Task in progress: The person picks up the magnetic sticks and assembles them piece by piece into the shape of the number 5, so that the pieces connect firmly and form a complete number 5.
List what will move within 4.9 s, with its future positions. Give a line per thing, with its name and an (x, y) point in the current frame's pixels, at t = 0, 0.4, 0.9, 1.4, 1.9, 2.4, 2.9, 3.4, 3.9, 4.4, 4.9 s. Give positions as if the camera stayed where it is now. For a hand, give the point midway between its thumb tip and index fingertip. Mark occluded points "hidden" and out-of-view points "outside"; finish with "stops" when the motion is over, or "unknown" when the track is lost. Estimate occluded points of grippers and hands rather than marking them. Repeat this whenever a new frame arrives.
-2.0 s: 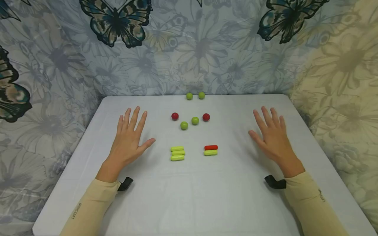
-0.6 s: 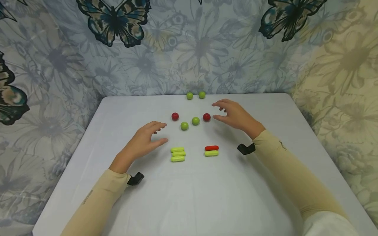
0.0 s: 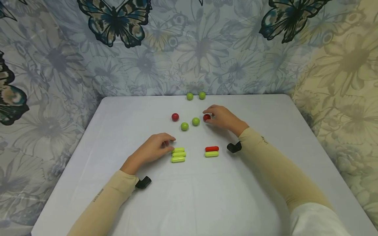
red magnetic ball: (207, 118) (207, 118) (207, 121) (204, 127) (204, 130) (204, 130) (204, 129) (204, 129) (203, 130) stops
lime green magnetic stick: (178, 150) (178, 150) (178, 150) (178, 150) (179, 149) (179, 145) (185, 133) (189, 131) (190, 131) (192, 133) (193, 132)
left hand: (179, 145) (179, 146) (181, 147) (180, 149) (181, 149) (182, 146) (189, 135) (192, 133) (194, 132) stops
right hand: (210, 118) (211, 119) (212, 121) (209, 128) (209, 130) (209, 130) (209, 131) (209, 132) stops

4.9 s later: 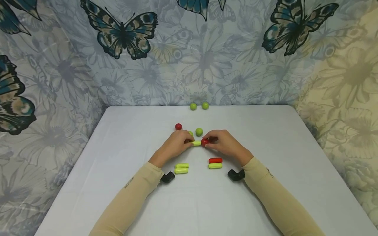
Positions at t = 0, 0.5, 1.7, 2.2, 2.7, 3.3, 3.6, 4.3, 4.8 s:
left hand: (199, 143) (199, 142) (193, 138) stops
right hand: (210, 144) (209, 143) (209, 143) (210, 142) (211, 139) (211, 139) (211, 139) (221, 150) (220, 159)

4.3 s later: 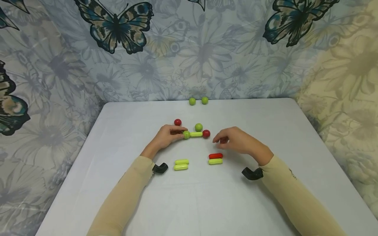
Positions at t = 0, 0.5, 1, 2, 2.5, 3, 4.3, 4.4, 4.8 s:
red magnetic stick: (216, 156) (216, 156) (215, 155) (209, 146) (193, 140) (190, 142) (187, 143) stops
right hand: (221, 145) (220, 154) (222, 156) (215, 148) (200, 143) (195, 144) (194, 147) stops

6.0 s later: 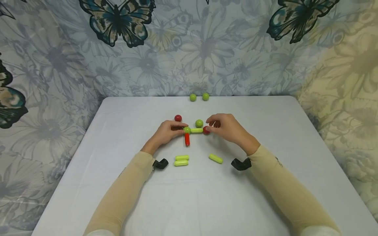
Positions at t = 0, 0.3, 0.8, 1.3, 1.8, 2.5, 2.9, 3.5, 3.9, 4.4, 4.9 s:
green magnetic ball: (199, 123) (199, 123) (199, 123) (198, 122) (199, 124) (196, 143) (193, 149) (190, 147) stops
right hand: (211, 127) (207, 122) (203, 124) (202, 121) (204, 125) (201, 144) (197, 150) (194, 148) (194, 149) (195, 147) (217, 151)

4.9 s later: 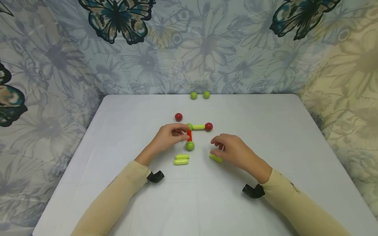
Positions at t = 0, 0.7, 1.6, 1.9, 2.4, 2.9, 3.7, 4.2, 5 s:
lime green magnetic stick: (216, 158) (215, 154) (203, 143) stops
left hand: (193, 133) (196, 146) stops
right hand: (217, 150) (220, 157) (207, 145) (206, 146) (205, 146) (208, 140) (217, 94) (213, 93) (215, 99)

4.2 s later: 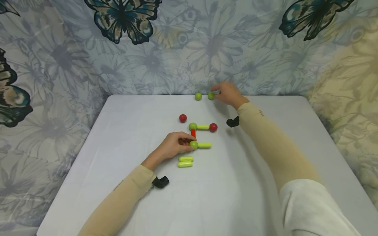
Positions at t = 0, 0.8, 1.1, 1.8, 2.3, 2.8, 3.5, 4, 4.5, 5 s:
green magnetic ball: (211, 96) (215, 100) (219, 105) (222, 127) (217, 140) stops
left hand: (200, 146) (200, 145) (200, 146) (200, 141) (199, 141) (199, 142) (199, 141) (199, 140) (190, 146) (191, 160)
right hand: (218, 94) (220, 100) (224, 106) (227, 128) (222, 140) (219, 142) (220, 141) (220, 140) stops

